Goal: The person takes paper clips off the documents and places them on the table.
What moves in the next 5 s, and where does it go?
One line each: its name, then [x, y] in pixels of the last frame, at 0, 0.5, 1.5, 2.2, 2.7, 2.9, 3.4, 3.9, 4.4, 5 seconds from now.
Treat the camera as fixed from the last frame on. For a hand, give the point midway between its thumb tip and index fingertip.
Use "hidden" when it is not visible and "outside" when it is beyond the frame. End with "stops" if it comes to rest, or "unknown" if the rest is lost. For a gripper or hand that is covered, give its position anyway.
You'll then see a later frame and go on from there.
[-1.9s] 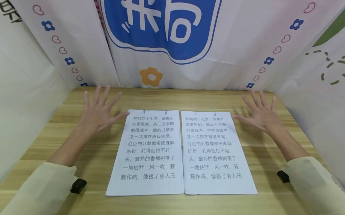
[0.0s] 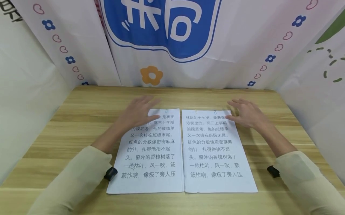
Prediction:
left hand: [155, 107] [163, 108] [174, 110] [180, 110] [182, 111] [182, 112] [182, 111] [182, 109] stops

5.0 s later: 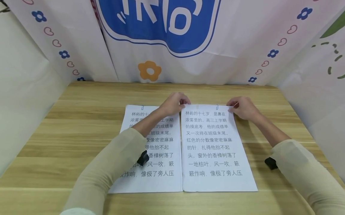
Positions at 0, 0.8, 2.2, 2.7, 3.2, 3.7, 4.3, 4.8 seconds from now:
right hand: [223, 108] [225, 107] [217, 104] stops

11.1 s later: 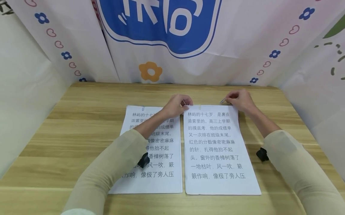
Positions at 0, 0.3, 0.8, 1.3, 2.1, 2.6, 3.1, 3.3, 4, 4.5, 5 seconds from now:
right hand: [221, 99] [221, 99] [224, 100] [222, 101] [222, 98] [218, 97] [217, 98] [216, 97] [211, 98] [204, 99] [200, 101]

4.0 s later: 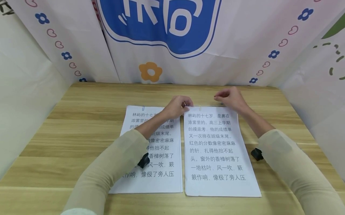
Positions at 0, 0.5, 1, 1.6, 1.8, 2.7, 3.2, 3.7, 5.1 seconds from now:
right hand: [210, 98] [204, 99] [199, 101] [197, 104] stops

